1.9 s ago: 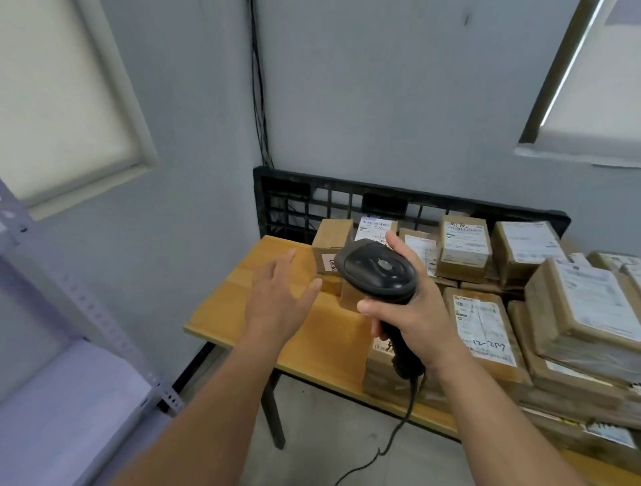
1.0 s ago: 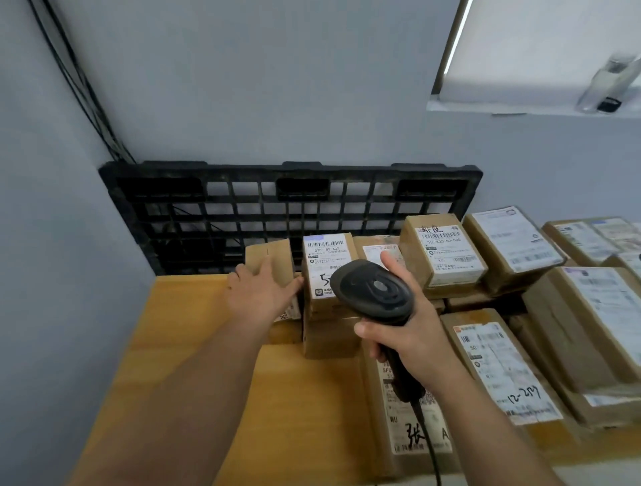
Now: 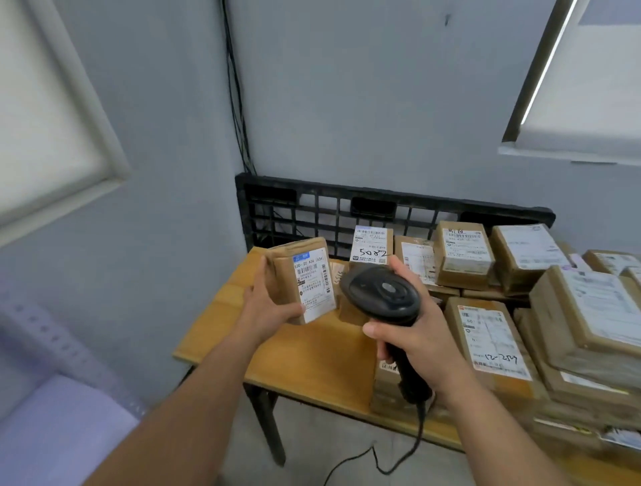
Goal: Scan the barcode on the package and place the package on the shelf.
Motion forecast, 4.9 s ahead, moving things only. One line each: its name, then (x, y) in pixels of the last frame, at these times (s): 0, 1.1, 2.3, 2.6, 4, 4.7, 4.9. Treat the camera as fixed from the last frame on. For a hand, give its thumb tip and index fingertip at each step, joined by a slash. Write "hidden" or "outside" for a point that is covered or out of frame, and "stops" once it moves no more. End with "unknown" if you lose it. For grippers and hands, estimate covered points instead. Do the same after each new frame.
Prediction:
black handheld barcode scanner: (385, 303) (365, 380) outside outside outside (40, 355) (191, 344)
small cardboard box labelled 0836: (301, 280) (244, 327) hidden outside outside outside outside
left hand: (308, 311)/(265, 254) (251, 372)/(183, 295) unknown
right hand: (362, 331)/(384, 256) (336, 432)/(349, 314) outside outside outside (22, 418)/(3, 284) (166, 404)/(175, 278)

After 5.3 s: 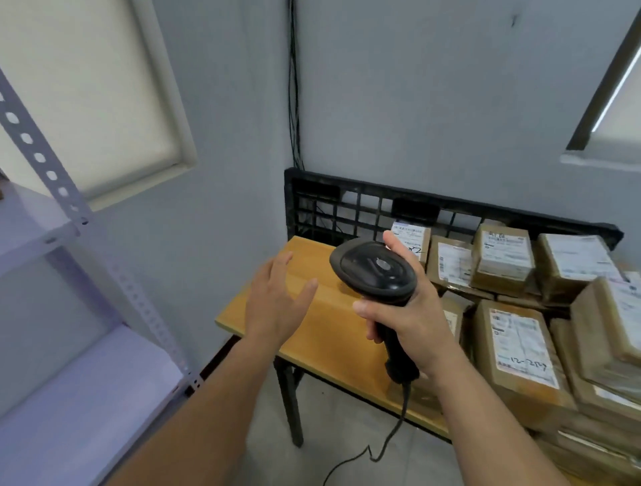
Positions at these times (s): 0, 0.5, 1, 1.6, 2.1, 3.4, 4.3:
black handheld barcode scanner: (378, 280) (408, 240) (414, 245) (409, 250) (391, 260) (380, 330) (210, 263)
small cardboard box with yellow tape: (360, 275) (360, 275) (360, 275) (363, 265) (338, 249) (282, 273) (139, 256)
left hand: (312, 277)/(289, 250) (344, 251)/(330, 233) (349, 262)/(339, 263) (357, 269)/(352, 255) (321, 256)/(323, 237) (255, 284)/(256, 252) (155, 284)/(133, 231)
right hand: (351, 309)/(380, 231) (387, 260)/(416, 208) (394, 260)/(422, 218) (389, 262)/(419, 226) (372, 280)/(395, 230) (359, 370)/(373, 278) (190, 306)/(200, 207)

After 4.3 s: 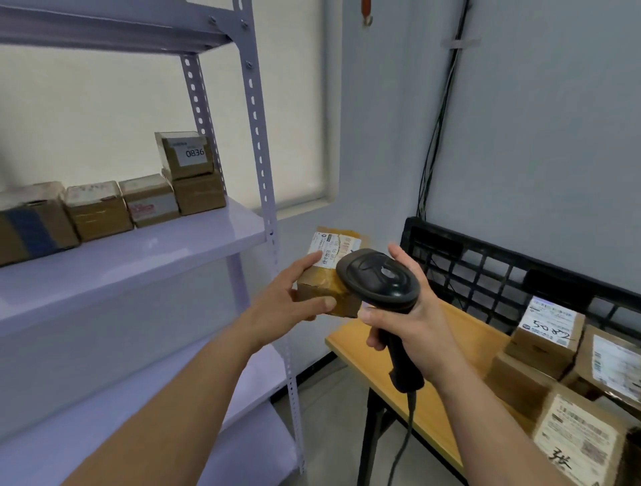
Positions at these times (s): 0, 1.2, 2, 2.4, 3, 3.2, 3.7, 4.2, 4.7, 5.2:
black handheld barcode scanner: (383, 288) (257, 242) (274, 248) (315, 272) (521, 391) (631, 433) outside outside outside outside
small cardboard box with yellow tape: (332, 269) (122, 150) (138, 169) stops
cardboard box marked 5082: (548, 334) (548, 334) (548, 334) (548, 334) (548, 334) (548, 334) (548, 334) (548, 334) (551, 331) (532, 334)
left hand: (332, 292)/(323, 249) (134, 164)/(110, 141) (147, 184)/(106, 154) (208, 219)/(182, 190) (428, 355)/(416, 328) (493, 374)/(476, 339) (558, 340)/(533, 314) (535, 312)/(519, 325) (552, 330)/(532, 307) (534, 367)/(506, 294)
right hand: (358, 316)/(387, 243) (241, 271)/(253, 206) (255, 280)/(274, 213) (296, 307)/(316, 228) (480, 423)/(527, 331) (583, 462)/(637, 362) outside outside outside outside

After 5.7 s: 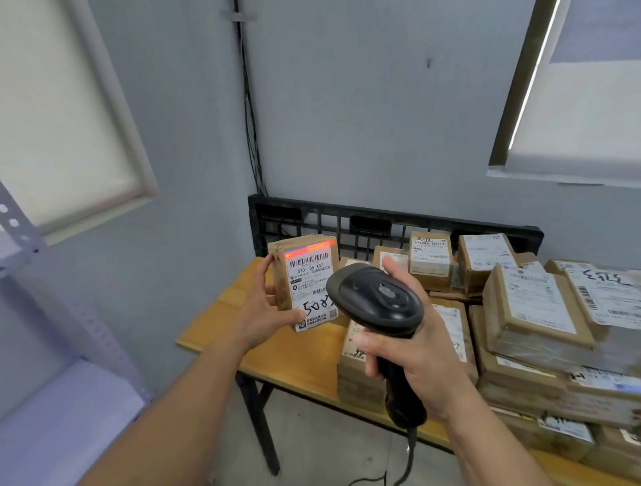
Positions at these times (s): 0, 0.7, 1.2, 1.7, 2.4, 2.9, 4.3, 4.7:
black handheld barcode scanner: (380, 308) (318, 303) (126, 268) outside outside outside (330, 334) (412, 324)
cardboard box marked 5082: (306, 282) (240, 271) outside outside outside outside hidden hidden
left hand: (306, 316)/(275, 254) (239, 306)/(199, 250) outside outside outside outside (274, 343)/(250, 316) (340, 333)/(322, 312)
right hand: (351, 347)/(378, 257) (288, 344)/(315, 246) (108, 317)/(116, 213) outside outside outside (308, 371)/(327, 281) (381, 353)/(412, 280)

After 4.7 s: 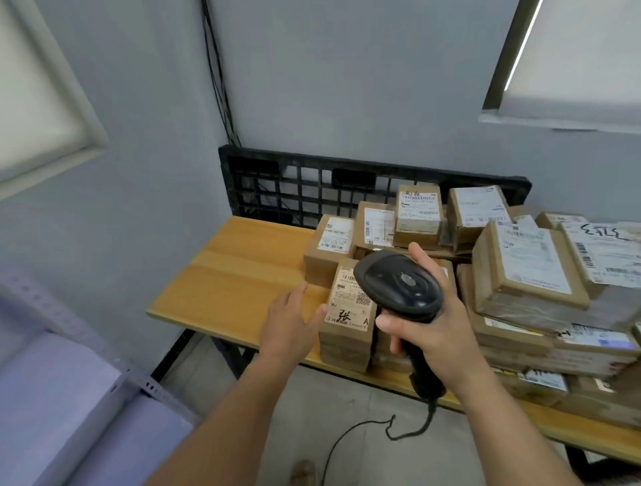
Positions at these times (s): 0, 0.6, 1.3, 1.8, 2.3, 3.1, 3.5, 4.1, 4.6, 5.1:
black handheld barcode scanner: (403, 294) (418, 285) (413, 289) (415, 283) (376, 313) (74, 380) outside hidden hidden hidden
cardboard box with beige label marked 张 A: (350, 313) (362, 288) (363, 291) (329, 276) (274, 292) outside hidden hidden hidden hidden
left hand: (322, 300)/(303, 277) (348, 293)/(347, 283) (355, 301)/(332, 286) (331, 312)/(290, 262) (284, 328)/(231, 260) outside unknown
right hand: (368, 327)/(403, 244) (395, 308)/(422, 248) (393, 311)/(415, 253) (386, 312)/(418, 234) (346, 368)/(366, 248) outside/(71, 256) unknown

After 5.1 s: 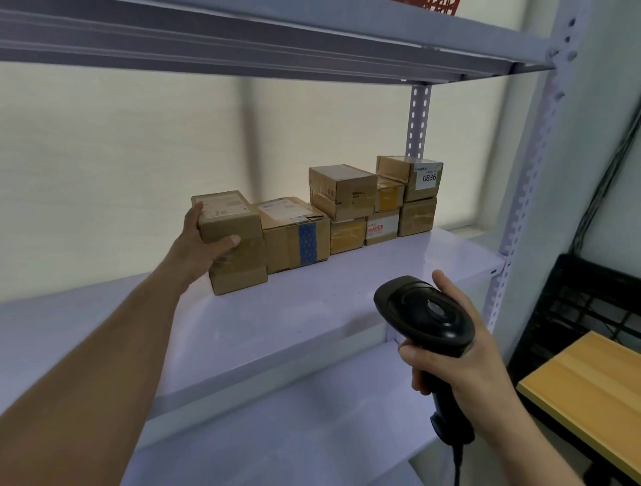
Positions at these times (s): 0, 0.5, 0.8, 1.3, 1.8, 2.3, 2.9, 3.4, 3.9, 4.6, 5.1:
black handheld barcode scanner: (429, 324) (429, 335) (470, 347) outside outside outside hidden outside hidden hidden hidden
cardboard box with beige label marked 张 A: (230, 240) (229, 237) (238, 241) (300, 266) hidden hidden hidden hidden hidden hidden hidden
left hand: (238, 236)/(201, 200) (241, 236)/(184, 198) (255, 231)/(205, 208) (502, 373)/(469, 341) outside outside outside outside outside outside outside
right hand: (400, 358)/(429, 275) (405, 367)/(431, 284) (436, 382)/(471, 294) outside outside outside unknown

